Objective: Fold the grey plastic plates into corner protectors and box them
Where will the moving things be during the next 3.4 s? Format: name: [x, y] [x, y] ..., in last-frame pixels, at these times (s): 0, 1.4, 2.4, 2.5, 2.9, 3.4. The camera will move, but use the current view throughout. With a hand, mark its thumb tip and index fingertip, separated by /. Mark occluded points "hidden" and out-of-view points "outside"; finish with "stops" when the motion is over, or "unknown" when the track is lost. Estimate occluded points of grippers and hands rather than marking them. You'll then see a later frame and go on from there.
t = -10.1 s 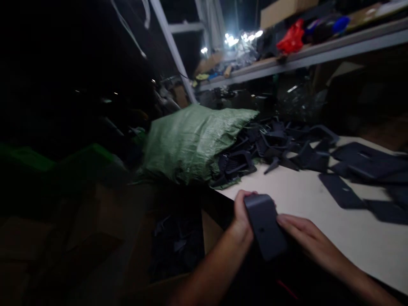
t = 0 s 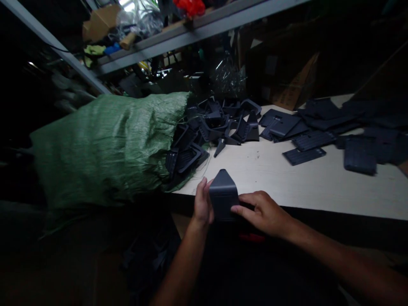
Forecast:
grey plastic corner bracket: [222, 180] [227, 198] [228, 199] [228, 199] [228, 199] [227, 210]
grey plastic plate with hole: [224, 203] [243, 206] [232, 189] [231, 204] [240, 219] [238, 229]
left hand: [207, 177]/[221, 182] [222, 190]/[226, 191] [223, 195]/[225, 193] [211, 191]/[223, 192] [224, 190]/[231, 191] [220, 203]/[227, 202]
right hand: [231, 209]/[238, 217] [249, 197]/[248, 208] [239, 192]/[233, 203] unknown

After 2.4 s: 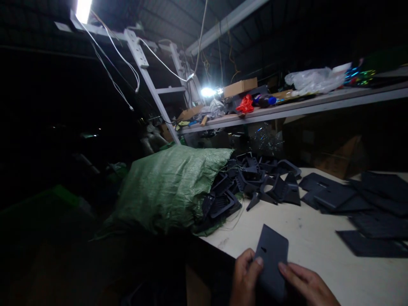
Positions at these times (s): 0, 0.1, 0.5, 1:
grey plastic corner bracket: [265, 269] [265, 269] [266, 270] [264, 283]
grey plastic plate with hole: [271, 258] [268, 279] [281, 305] outside
left hand: [260, 261]/[262, 261] [247, 251]/[259, 257] [262, 256]/[269, 260] [256, 269]/[265, 272]

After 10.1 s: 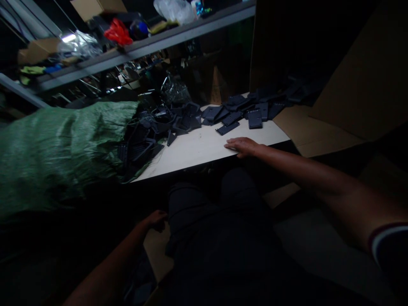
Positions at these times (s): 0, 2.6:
left hand: [171, 216]/[169, 221] [171, 238]/[170, 244]

